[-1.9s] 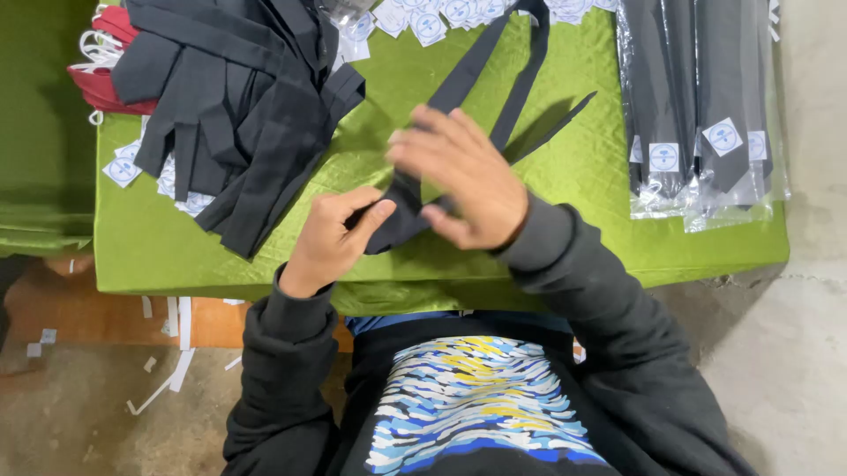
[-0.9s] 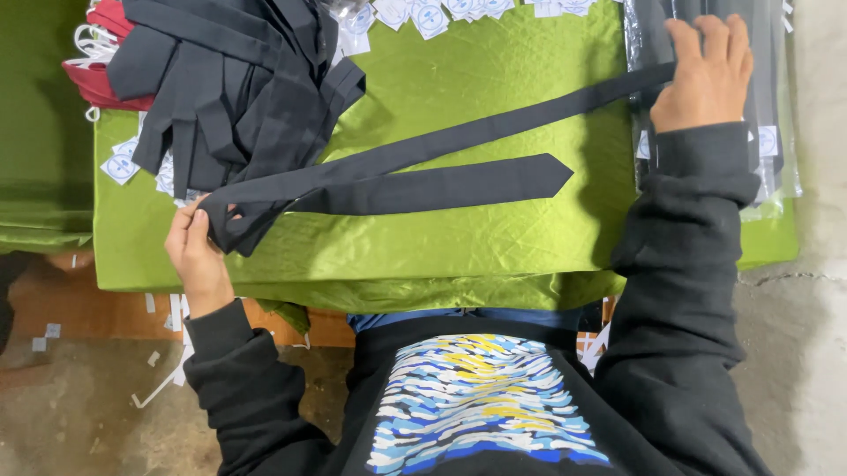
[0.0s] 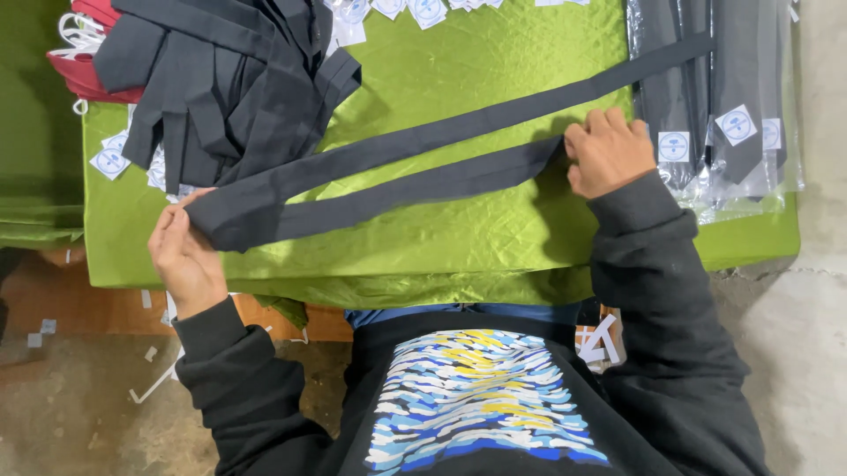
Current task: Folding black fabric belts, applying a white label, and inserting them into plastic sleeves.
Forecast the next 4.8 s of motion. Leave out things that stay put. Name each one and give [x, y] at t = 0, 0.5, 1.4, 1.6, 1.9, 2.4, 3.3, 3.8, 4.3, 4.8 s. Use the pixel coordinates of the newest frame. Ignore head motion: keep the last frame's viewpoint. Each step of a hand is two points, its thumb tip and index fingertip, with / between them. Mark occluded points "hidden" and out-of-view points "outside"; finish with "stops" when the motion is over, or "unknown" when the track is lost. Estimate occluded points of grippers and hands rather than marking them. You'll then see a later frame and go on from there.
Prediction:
black fabric necktie: [377, 185] [389, 197] [393, 203] [401, 193] [414, 176] [414, 176] [414, 176] [432, 177] [420, 192] [419, 205]
left hand: [184, 213]/[199, 213] [228, 224]/[234, 217] [234, 216]/[240, 201] [188, 239]/[189, 207] [250, 241]/[240, 190] [428, 205]/[409, 164] [423, 205]/[409, 165] [409, 181]/[404, 149] [317, 202]/[343, 161] [227, 204]/[234, 199]
right hand: [575, 166]/[581, 151] [599, 101]/[582, 74] [601, 93]/[609, 97] [611, 90]/[623, 98] [577, 89]/[590, 72] [446, 158]/[461, 103] [474, 144]/[482, 105] [554, 123]/[562, 111] [558, 117]/[579, 106] [586, 139]/[592, 133]

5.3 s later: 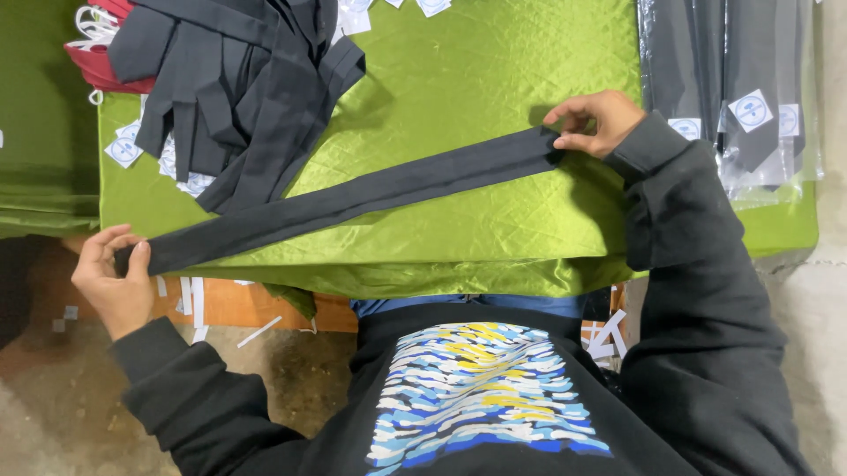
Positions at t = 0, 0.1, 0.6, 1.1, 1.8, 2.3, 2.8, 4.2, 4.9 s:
black fabric necktie: [357, 196] [357, 196] [391, 173] [381, 175] [404, 165] [426, 155] [426, 159] [406, 162] [409, 161]
left hand: [139, 245]/[129, 229] [141, 250]/[124, 230] [186, 249]/[161, 229] [185, 240]/[167, 226] [200, 238]/[171, 220] [238, 235]/[210, 211] [236, 236]/[214, 221] [493, 137]/[498, 108] [531, 182]/[516, 114]
right hand: [556, 145]/[547, 121] [554, 149]/[550, 124] [585, 86]/[604, 88] [556, 95]/[580, 93] [594, 72]/[608, 83] [682, 33]/[685, 32] [686, 38]/[684, 38] [601, 82]/[586, 70] [515, 128]/[518, 85]

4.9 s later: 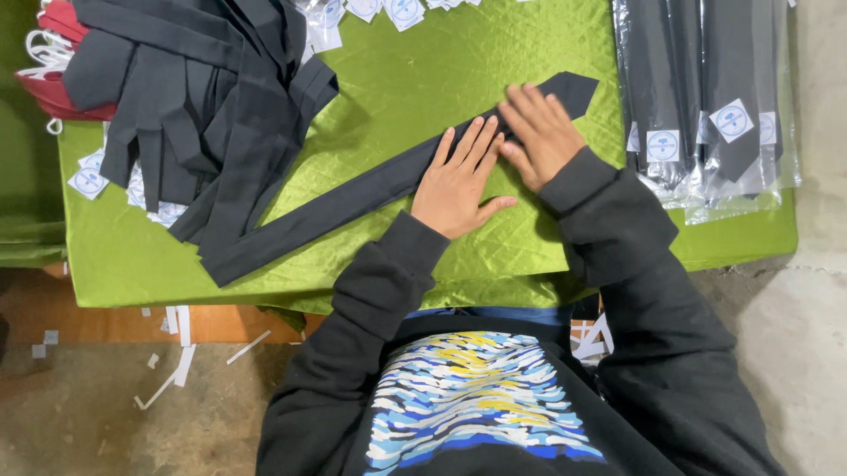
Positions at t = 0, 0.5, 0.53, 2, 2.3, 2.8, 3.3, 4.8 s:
black fabric necktie: [397, 178] [397, 178] [397, 178] [441, 161] [496, 131] [489, 138] [479, 154] [469, 152]
left hand: [519, 200]/[501, 131] [519, 199]/[502, 132] [519, 199]/[501, 132] [370, 209]/[343, 163] [422, 202]/[428, 165] [395, 205]/[432, 168] [395, 197]/[412, 182] [459, 121]/[455, 142]
right hand: [501, 145]/[502, 100] [547, 99]/[577, 57] [537, 107]/[558, 65] [446, 151]/[457, 158] [560, 83]/[575, 89] [506, 153]/[499, 119] [490, 160]/[466, 147] [511, 64]/[488, 114]

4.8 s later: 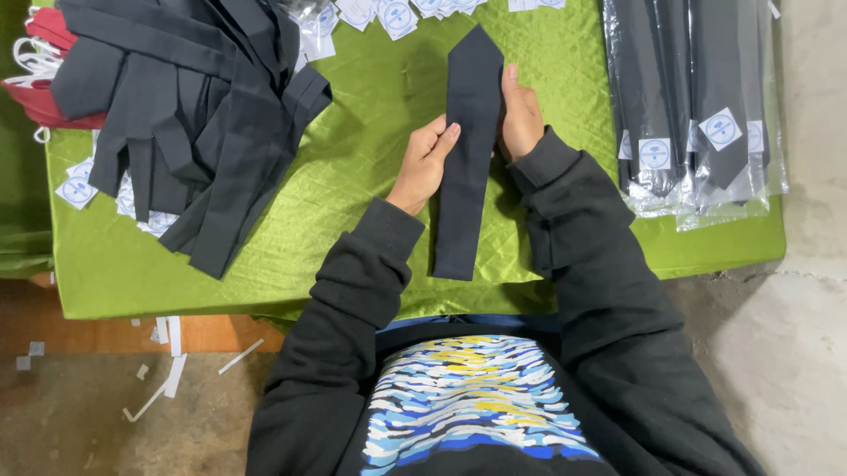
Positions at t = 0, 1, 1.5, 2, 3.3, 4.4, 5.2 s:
black fabric necktie: [467, 156] [481, 159] [480, 156] [478, 159] stops
white label with blue logo: hidden hidden hidden hidden hidden [457, 30] [468, 57]
left hand: [458, 125]/[454, 146] [497, 340]/[502, 349] [493, 169]/[481, 138] [487, 326]/[480, 326] [429, 24]/outside [433, 29]/[441, 28] [462, 55]/[462, 40]
right hand: [509, 68]/[486, 118] [481, 89]/[479, 105] [486, 83]/[483, 113] [459, 93]/[491, 95] [524, 23]/[522, 58] [514, 29]/[510, 46] [476, 65]/[472, 54]

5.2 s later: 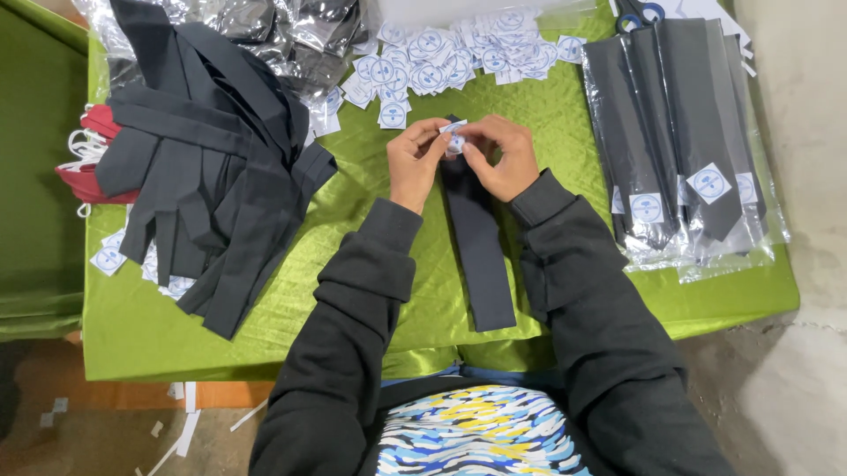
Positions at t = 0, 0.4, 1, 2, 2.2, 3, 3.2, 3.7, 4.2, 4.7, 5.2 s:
white label with blue logo: [454, 136] [457, 145] [465, 149] [464, 149] [461, 150] [461, 156] stops
clear plastic sleeve: [476, 8] [476, 8] [476, 8] [476, 8] [476, 8] [476, 8] [476, 8] [476, 8] outside [435, 9] [425, 45]
left hand: [450, 133]/[449, 120] [452, 140]/[452, 125] [468, 157]/[468, 131] [443, 147]/[449, 146] [440, 144]/[446, 145] [411, 121]/[421, 121] [400, 115]/[406, 114] [382, 108]/[390, 108] [379, 110]/[388, 111] [388, 109]/[396, 109] [417, 118]/[413, 92]
right hand: [462, 143]/[457, 133] [465, 133]/[468, 125] [465, 132]/[474, 107] [473, 137]/[461, 126] [473, 143]/[461, 130] [460, 172]/[465, 149] [475, 138]/[479, 126] [478, 21]/[477, 9] [458, 31]/[479, 38] outside outside

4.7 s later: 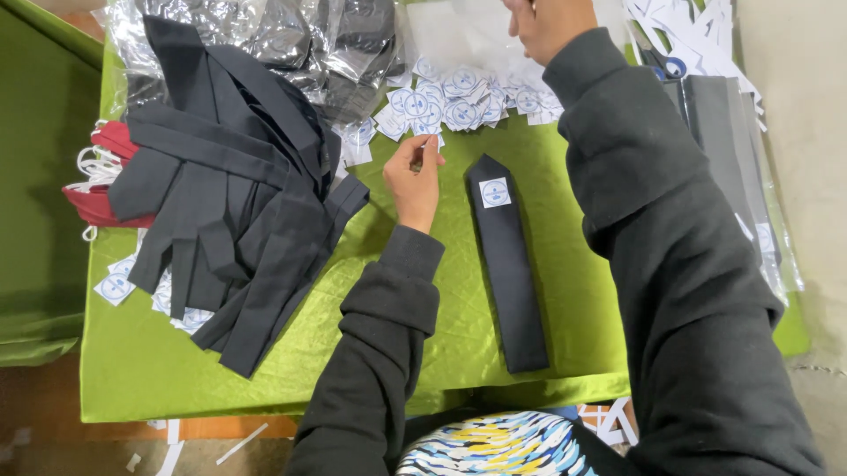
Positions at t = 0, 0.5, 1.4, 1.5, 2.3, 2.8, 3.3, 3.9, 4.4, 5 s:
white label with blue logo: [495, 193] [495, 193] [495, 193] [495, 193] [494, 194] [499, 185] [501, 182] stops
clear plastic sleeve: [483, 46] [476, 82] [470, 92] [473, 89] [453, 91] [446, 81] [456, 84] [462, 90] [473, 92] [477, 95]
left hand: [432, 141]/[439, 141] [460, 152]/[457, 126] [467, 153]/[450, 128] [468, 151]/[445, 124] [437, 145]/[398, 116] [441, 142]/[399, 115] [457, 153]/[428, 120] [470, 171]/[461, 136] [472, 176]/[468, 137] [476, 178]/[485, 136]
right hand: outside/[522, 38] outside [511, 151]/[515, 142] [514, 150]/[515, 146] [493, 196]/[507, 179] [489, 185]/[509, 133] [493, 180]/[517, 129] [494, 180]/[511, 131] [497, 177]/[512, 132] [496, 174]/[521, 124]

